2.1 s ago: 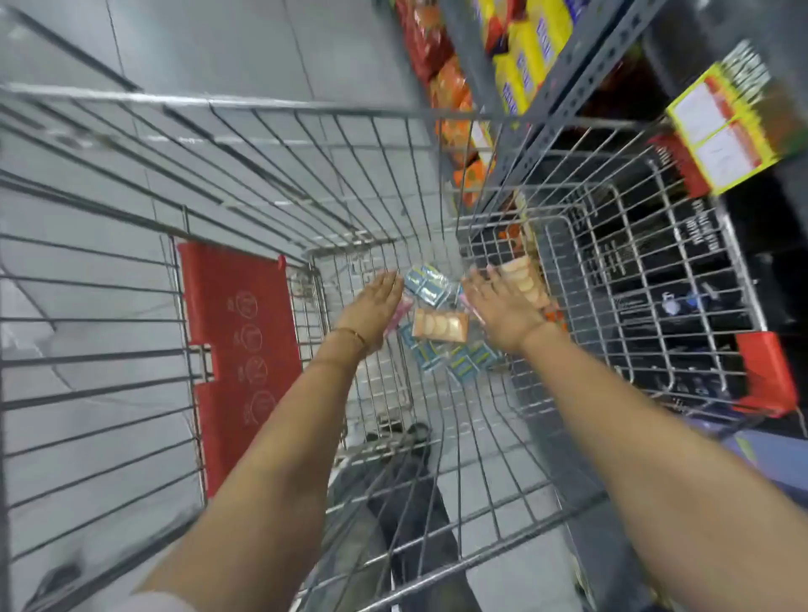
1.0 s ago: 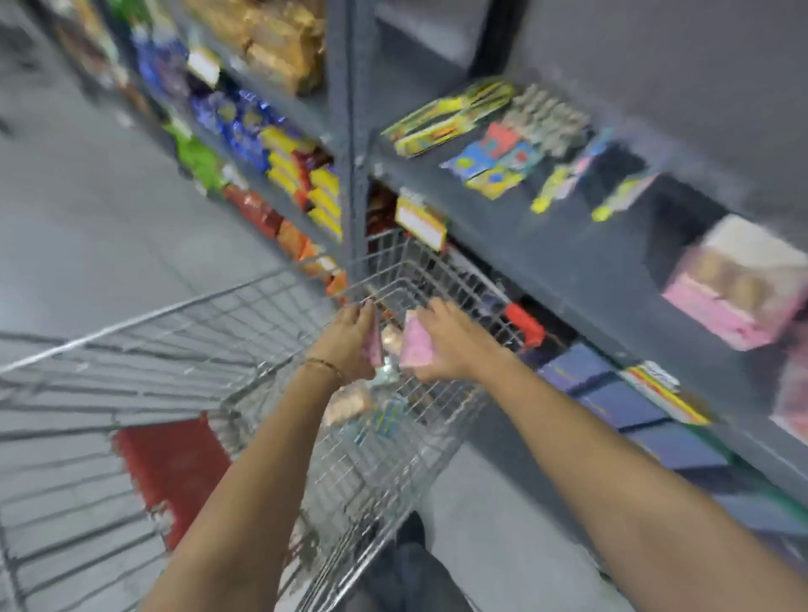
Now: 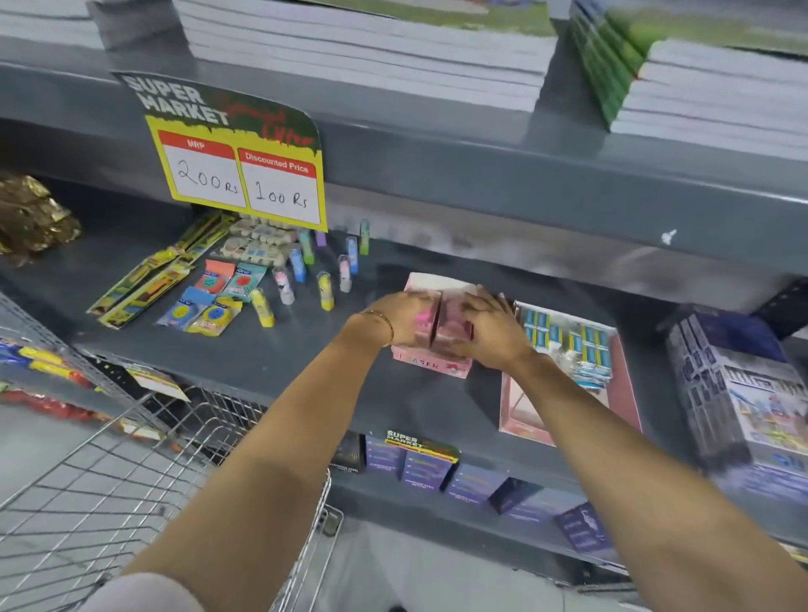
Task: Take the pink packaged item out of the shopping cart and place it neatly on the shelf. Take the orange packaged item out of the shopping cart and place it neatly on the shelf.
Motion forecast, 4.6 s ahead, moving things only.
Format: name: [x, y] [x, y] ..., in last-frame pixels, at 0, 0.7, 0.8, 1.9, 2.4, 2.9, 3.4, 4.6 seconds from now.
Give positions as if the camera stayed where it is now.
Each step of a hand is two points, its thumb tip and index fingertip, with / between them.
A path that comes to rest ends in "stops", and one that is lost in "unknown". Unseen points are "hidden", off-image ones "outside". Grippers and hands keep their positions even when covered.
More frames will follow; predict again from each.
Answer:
orange packet: hidden hidden hidden [195, 589] [165, 536] [349, 348] [425, 310] hidden
orange packet: hidden hidden hidden hidden [216, 486] [410, 348] [461, 312] hidden
left hand: [419, 338]/[437, 296] [213, 473]/[186, 414] [180, 519]/[150, 460] [210, 584]/[146, 610] [175, 571]/[136, 509] [338, 399]/[341, 309] [416, 339]/[436, 295] [148, 587]/[86, 576]
right hand: [442, 341]/[453, 309] [249, 447]/[222, 404] [218, 483]/[183, 448] [240, 497]/[199, 487] [214, 524]/[200, 472] [387, 403]/[403, 318] [439, 348]/[454, 290] [198, 525]/[163, 506]

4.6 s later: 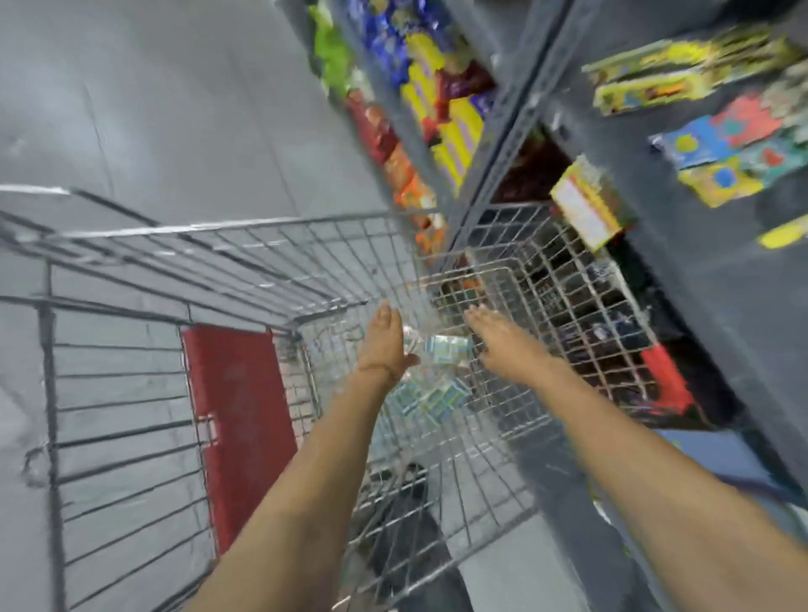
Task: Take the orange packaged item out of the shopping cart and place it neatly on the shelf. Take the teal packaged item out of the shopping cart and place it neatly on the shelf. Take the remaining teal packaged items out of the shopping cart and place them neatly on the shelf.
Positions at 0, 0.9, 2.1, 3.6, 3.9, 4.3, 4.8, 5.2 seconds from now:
teal striped packet: [410, 338] [407, 329] outside hidden hidden hidden hidden outside
teal striped packet: [447, 350] [451, 341] outside hidden hidden hidden hidden outside
teal striped packet: [405, 396] [405, 396] [405, 396] [405, 396] [405, 396] [409, 385] [427, 365] [684, 368]
teal striped packet: [446, 399] [446, 399] [446, 399] [446, 399] [446, 399] [432, 396] [466, 373] [760, 413]
left hand: [419, 354]/[387, 302] [407, 350]/[391, 311] outside [469, 368]/[466, 310] [406, 398]/[387, 351] [412, 414]/[388, 367] [424, 390]/[412, 347] [655, 410]/[663, 323]
right hand: [483, 349]/[467, 306] [464, 361]/[452, 319] outside [542, 388]/[531, 363] [449, 390]/[454, 381] [434, 413]/[456, 374] [458, 402]/[474, 351] [724, 461]/outside

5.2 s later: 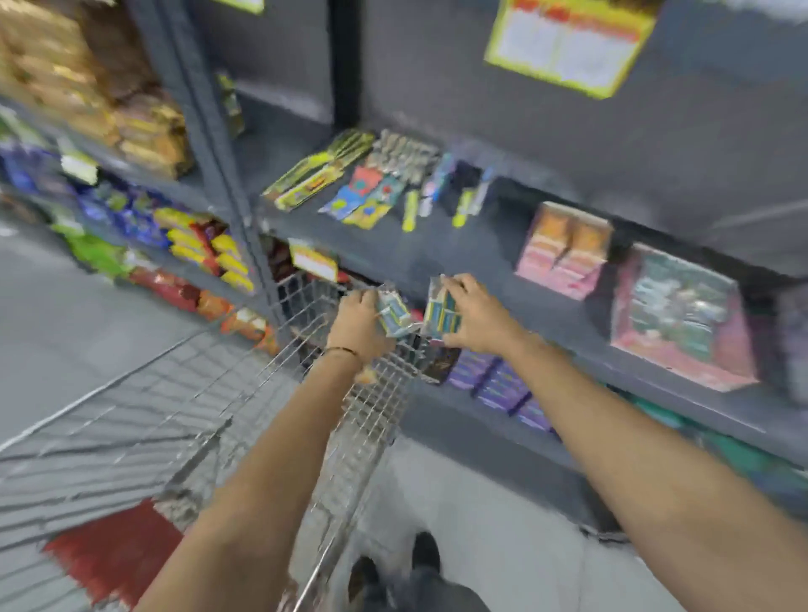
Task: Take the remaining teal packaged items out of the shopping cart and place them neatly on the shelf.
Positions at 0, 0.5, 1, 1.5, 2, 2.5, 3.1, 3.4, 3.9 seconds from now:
orange packet: [552, 228] [552, 228] [552, 228] [552, 228] [552, 228] [556, 228] [555, 225] [558, 223] [572, 223]
teal striped packet: [394, 312] [673, 297] [654, 325] [659, 329] [663, 329] [680, 320] hidden hidden hidden
teal striped packet: [441, 309] [737, 330] [697, 346] [691, 346] [682, 341] [704, 338] stops
left hand: [399, 341]/[374, 296] [659, 325]/[668, 266] [633, 328]/[656, 309] [641, 326]/[665, 311] [643, 324]/[671, 309] [538, 238]/[549, 218] [537, 241]/[544, 226] [540, 242]/[546, 227] [565, 250]/[572, 207]
right hand: [442, 342]/[444, 280] [730, 358]/[741, 308] [704, 360]/[691, 326] [709, 357]/[693, 331] [711, 352]/[696, 342] [616, 265]/[600, 242] [589, 259]/[582, 238] [585, 261]/[580, 238] [596, 261]/[610, 226]

